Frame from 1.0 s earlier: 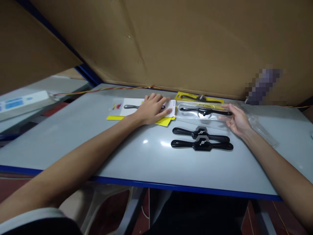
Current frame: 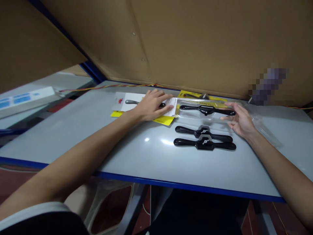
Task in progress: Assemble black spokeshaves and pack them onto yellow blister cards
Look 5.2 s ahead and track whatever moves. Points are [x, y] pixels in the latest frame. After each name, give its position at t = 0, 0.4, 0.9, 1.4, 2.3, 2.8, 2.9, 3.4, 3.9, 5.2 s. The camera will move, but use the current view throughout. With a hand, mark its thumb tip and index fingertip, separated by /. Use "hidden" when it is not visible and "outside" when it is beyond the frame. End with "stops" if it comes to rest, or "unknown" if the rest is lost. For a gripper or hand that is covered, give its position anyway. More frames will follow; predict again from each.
black spokeshave: [206, 110] [207, 111] [207, 111] [207, 111] [200, 111] [208, 105] [215, 105] [224, 105] hidden [203, 106]
yellow backing card: [146, 104] [149, 103] [151, 103] [151, 103] [155, 110] [169, 97] [178, 98] [182, 101] [192, 106] [201, 106]
clear plastic blister: [205, 111] [205, 112] [206, 112] [206, 112] [200, 113] [210, 107] [216, 108] [224, 108] [233, 115] [203, 106]
clear plastic blister: [266, 131] [266, 131] [266, 131] [266, 131] [266, 131] [266, 131] [266, 131] [266, 131] [266, 131] [247, 115]
left hand: [172, 106]/[174, 98] [173, 118]/[177, 98] [172, 119]/[177, 96] [173, 118]/[177, 97] [185, 111]/[184, 94] [145, 74]/[143, 74] [153, 80]/[149, 77] [161, 89]/[157, 85] [166, 90]/[165, 81] [176, 110]/[175, 111]
right hand: [231, 102]/[225, 104] [231, 101]/[224, 104] [232, 100]/[225, 103] [231, 101]/[225, 103] [224, 101]/[219, 105] [237, 97]/[228, 101] [231, 98]/[224, 101] [231, 105]/[227, 102] [225, 116]/[221, 109] [239, 104]/[240, 105]

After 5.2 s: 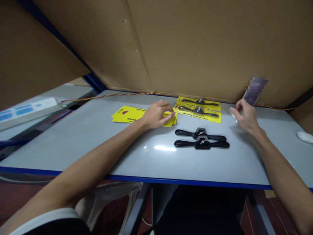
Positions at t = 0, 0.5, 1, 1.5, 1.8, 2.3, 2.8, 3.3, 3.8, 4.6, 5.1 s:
black spokeshave: [201, 134] [202, 135] [203, 132] [196, 118] [195, 116] [193, 117] [198, 118] [203, 116] stops
yellow backing card: [140, 115] [140, 115] [140, 115] [140, 115] [140, 115] [140, 115] [140, 115] [142, 117] [137, 108] [142, 118] [144, 120]
clear plastic blister: [237, 117] [225, 93] [203, 120] [193, 110] [191, 109] [192, 108] [197, 119] [201, 118] stops
left hand: [175, 116]/[173, 116] [184, 131]/[185, 130] [183, 127]/[185, 127] [176, 113]/[176, 111] [170, 108]/[170, 106] [174, 105]/[172, 106] [171, 109]/[168, 105] [164, 117]/[163, 115] [160, 106]/[161, 104] [173, 117]/[170, 109] [175, 120]/[173, 113]
right hand: [230, 108]/[231, 109] [228, 107]/[230, 101] [209, 123]/[209, 115] [212, 125]/[204, 117] [206, 127]/[203, 118] [209, 127]/[208, 120] [212, 120]/[211, 117] [222, 109]/[220, 110] [221, 110]/[220, 111] [217, 116]/[217, 113] [218, 115]/[218, 113]

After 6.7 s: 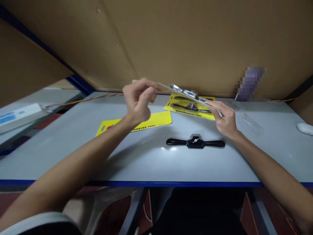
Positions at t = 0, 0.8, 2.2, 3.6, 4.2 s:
black spokeshave: [190, 93] [193, 99] stops
black spokeshave: [196, 142] [196, 142] [193, 133] [197, 122] [195, 120]
yellow backing card: [176, 93] [189, 101] stops
yellow backing card: [137, 123] [137, 123] [137, 123] [136, 110] [136, 111]
clear plastic blister: [189, 93] [193, 99] stops
clear plastic blister: [248, 121] [239, 115] [191, 135] [195, 125] [190, 124]
left hand: [146, 90]/[155, 96] [175, 135]/[164, 140] [172, 117]/[160, 118] [154, 114]/[159, 106] [163, 118]/[160, 101]
right hand: [210, 107]/[201, 103] [236, 110]/[244, 105] [198, 140]/[188, 131] [209, 123]/[222, 127] [212, 121]/[223, 120]

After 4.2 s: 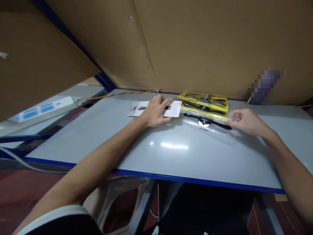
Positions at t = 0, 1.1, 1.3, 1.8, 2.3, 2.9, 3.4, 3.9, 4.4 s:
black spokeshave: [206, 121] [207, 118] [206, 118] [202, 126] [203, 119] [203, 111] [197, 118] [198, 118] [196, 123]
yellow backing card: [155, 109] [150, 120] [151, 121] [169, 125] [190, 124] [202, 114] [197, 120] [197, 120] [196, 126]
clear plastic blister: [205, 124] [207, 120] [206, 122] [204, 128] [205, 121] [206, 112] [198, 118] [198, 118] [196, 123]
left hand: [176, 117]/[173, 100] [177, 121]/[170, 115] [178, 120]/[173, 117] [194, 114]/[194, 116] [213, 112]/[215, 110] [197, 106]/[202, 102] [182, 112]/[184, 108] [182, 111]/[184, 108] [185, 112]/[183, 117]
right hand: [224, 122]/[235, 122] [225, 110]/[230, 109] [224, 111]/[229, 110] [202, 132]/[204, 119] [208, 125]/[209, 107] [216, 121]/[209, 118] [212, 125]/[211, 118] [211, 125]/[209, 122] [209, 126]/[215, 129]

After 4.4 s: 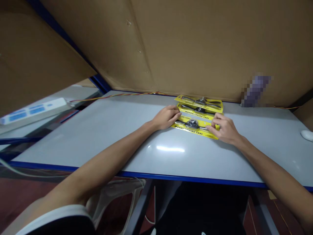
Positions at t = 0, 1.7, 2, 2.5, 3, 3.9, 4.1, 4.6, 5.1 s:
black spokeshave: [201, 102] [201, 102] [201, 102] [201, 102] [201, 102] [199, 110] [203, 108] [206, 108] [204, 113]
black spokeshave: [193, 124] [200, 122] [199, 122] [198, 125] stops
yellow backing card: [199, 104] [199, 104] [199, 104] [199, 104] [199, 104] [192, 110] [196, 109] [196, 108] [195, 111]
yellow backing card: [193, 127] [191, 120] [186, 117] [147, 113] [140, 110] stops
clear plastic blister: [201, 102] [201, 102] [201, 102] [201, 102] [201, 102] [197, 109] [201, 107] [203, 107] [200, 111]
clear plastic blister: [193, 124] [198, 122] [198, 122] [217, 102] [242, 122] [256, 121] stops
left hand: [182, 114]/[180, 119] [176, 105]/[178, 110] [170, 102]/[172, 106] [134, 96]/[133, 96] [171, 110]/[173, 109] [168, 99]/[165, 106] [172, 105]/[170, 111] [173, 106]/[172, 109] [172, 111]/[167, 115]
right hand: [206, 127]/[211, 130] [196, 127]/[199, 116] [196, 126]/[199, 116] [223, 113]/[225, 99] [239, 115]/[237, 111] [198, 114]/[196, 106] [202, 113]/[199, 103] [203, 115]/[200, 104] [202, 119]/[199, 108]

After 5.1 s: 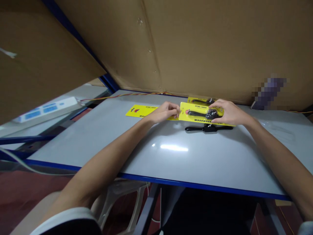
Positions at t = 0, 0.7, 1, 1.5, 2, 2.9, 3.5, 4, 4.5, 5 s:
black spokeshave: [209, 112] [209, 112] [209, 112] [209, 112] [209, 112] [209, 112] [207, 111] [209, 100] [206, 106] [208, 108]
black spokeshave: [211, 114] [217, 122] [219, 125] [219, 123] [215, 126] [209, 126] stops
yellow backing card: [208, 114] [208, 114] [208, 114] [208, 114] [208, 114] [208, 114] [208, 113] [206, 103] [202, 105] [166, 95]
yellow backing card: [205, 114] [156, 100] [159, 101] [157, 101] [156, 104] [155, 110] [153, 112] stops
yellow backing card: [151, 112] [151, 112] [151, 112] [151, 112] [155, 114] [157, 115] hidden hidden hidden hidden
clear plastic blister: [210, 113] [210, 113] [210, 113] [210, 113] [210, 113] [210, 113] [207, 111] [209, 101] [206, 106] [207, 105]
clear plastic blister: [210, 114] [219, 118] [260, 119] [269, 129] stops
left hand: [181, 113]/[175, 116] [131, 97]/[127, 98] [159, 99]/[159, 94] [169, 104]/[168, 100] [171, 107]/[168, 99] [171, 106]/[169, 104] [180, 105]/[181, 105] [177, 100]/[179, 106] [185, 104]/[185, 101] [142, 86]/[146, 85]
right hand: [211, 121]/[207, 110] [221, 121]/[222, 113] [262, 124]/[260, 115] [225, 127]/[223, 121] [212, 130]/[210, 126] [215, 111]/[216, 105] [206, 114]/[210, 112] [207, 108]/[209, 98] [206, 113]/[204, 99] [208, 113]/[208, 103]

